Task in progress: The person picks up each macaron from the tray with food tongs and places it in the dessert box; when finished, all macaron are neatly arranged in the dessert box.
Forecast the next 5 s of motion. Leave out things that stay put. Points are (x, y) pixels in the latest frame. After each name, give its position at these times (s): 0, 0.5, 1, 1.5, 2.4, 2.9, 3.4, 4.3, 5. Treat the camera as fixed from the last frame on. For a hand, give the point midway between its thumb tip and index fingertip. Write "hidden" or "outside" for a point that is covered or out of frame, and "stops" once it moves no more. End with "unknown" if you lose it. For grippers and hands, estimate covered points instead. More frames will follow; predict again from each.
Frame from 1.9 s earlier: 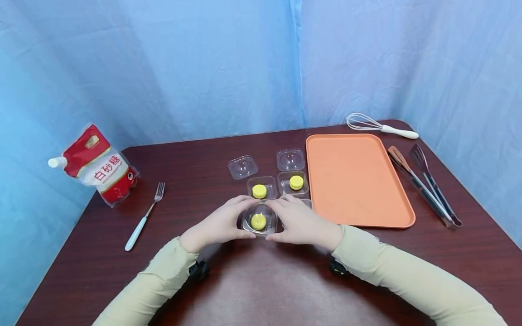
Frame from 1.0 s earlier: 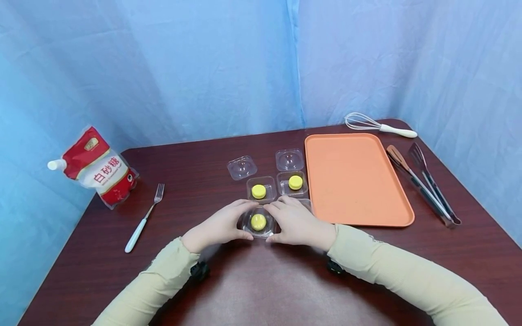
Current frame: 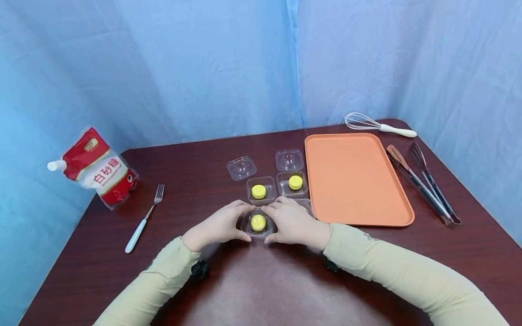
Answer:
left hand: (258, 222) (260, 224) (259, 218) (249, 193) (247, 174) (248, 175) (248, 175) (243, 169) (236, 167)

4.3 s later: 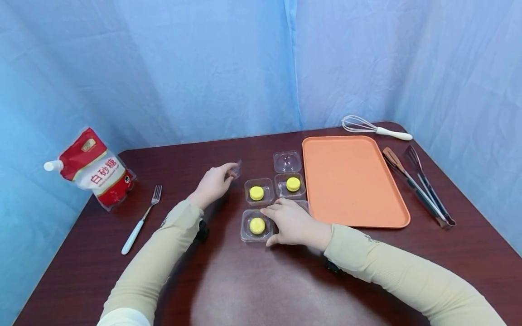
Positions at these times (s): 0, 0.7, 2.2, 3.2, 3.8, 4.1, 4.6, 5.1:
clear plastic dome lid: (234, 170) (231, 173) (243, 176) (261, 181) (261, 181) (259, 181) (258, 185) (257, 190)
left hand: (240, 171) (233, 168) (239, 173) (255, 175) (254, 174) (255, 180) (255, 183) (256, 190)
right hand: (268, 226) (269, 225) (267, 225) (271, 181) (269, 182) (267, 181) (265, 184) (265, 191)

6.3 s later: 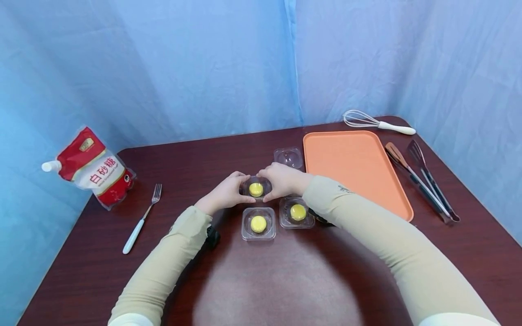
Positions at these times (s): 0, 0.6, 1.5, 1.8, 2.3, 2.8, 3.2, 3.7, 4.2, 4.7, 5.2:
right hand: (264, 189) (264, 189) (267, 179) (281, 167) (298, 160) (304, 161) (301, 166) (301, 167) (301, 163) (301, 154) (299, 145)

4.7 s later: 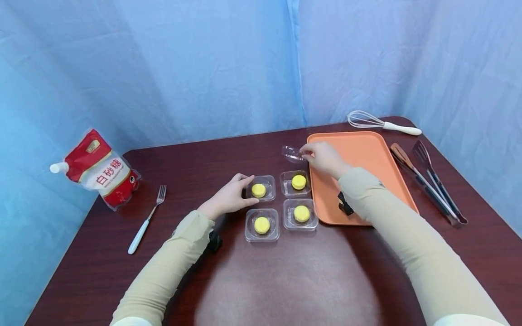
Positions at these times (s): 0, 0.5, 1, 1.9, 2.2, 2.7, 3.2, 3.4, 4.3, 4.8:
clear plastic dome lid: (294, 155) (288, 153) (290, 160) (292, 171) (290, 174) (290, 173) (295, 178) (296, 180) stops
left hand: (261, 187) (262, 181) (274, 168) (295, 173) (291, 173) (292, 172) (294, 177) (294, 179) stops
right hand: (305, 155) (303, 146) (305, 150) (304, 155) (304, 160) (303, 172) (304, 177) (304, 178) stops

